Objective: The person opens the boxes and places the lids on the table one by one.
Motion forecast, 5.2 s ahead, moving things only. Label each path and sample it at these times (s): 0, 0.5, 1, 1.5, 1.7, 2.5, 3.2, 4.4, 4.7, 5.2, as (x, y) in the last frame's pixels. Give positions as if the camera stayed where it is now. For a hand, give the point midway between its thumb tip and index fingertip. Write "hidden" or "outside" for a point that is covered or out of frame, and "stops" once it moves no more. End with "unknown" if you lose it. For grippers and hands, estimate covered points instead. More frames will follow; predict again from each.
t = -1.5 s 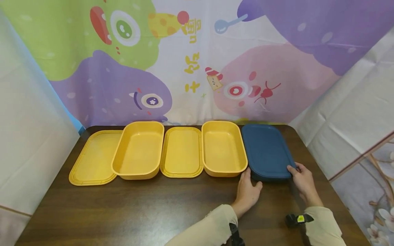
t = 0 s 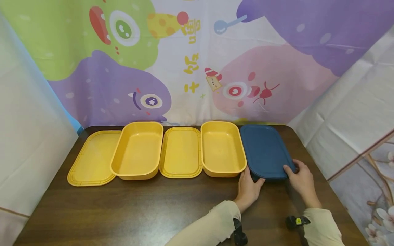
right hand: (283, 161) (279, 159) (271, 161) (265, 165) (264, 166) (261, 173) (259, 173) (262, 170) (263, 169) (265, 167)

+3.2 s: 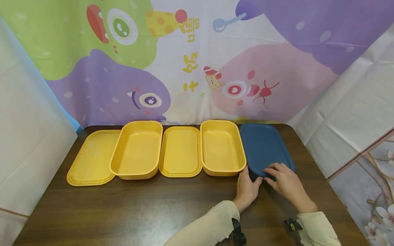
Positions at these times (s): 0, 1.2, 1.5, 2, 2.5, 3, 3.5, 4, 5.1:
dark blue plastic lid: (266, 149) (267, 148) (268, 147) (268, 146) (268, 145) (270, 143) (272, 140) (278, 138) (294, 137)
right hand: (259, 173) (262, 169) (263, 168) (264, 166) (266, 164) (271, 163) (278, 160) (285, 158) (303, 155)

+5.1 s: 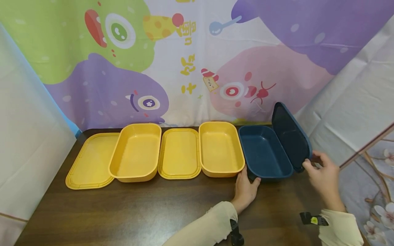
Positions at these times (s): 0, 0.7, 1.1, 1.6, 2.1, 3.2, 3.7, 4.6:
dark blue plastic lid: (291, 137) (300, 138) (303, 140) (303, 143) (303, 147) (301, 150) (300, 153) (298, 155)
right hand: (301, 155) (312, 156) (315, 159) (314, 160) (313, 163) (310, 171) (308, 175) (308, 178)

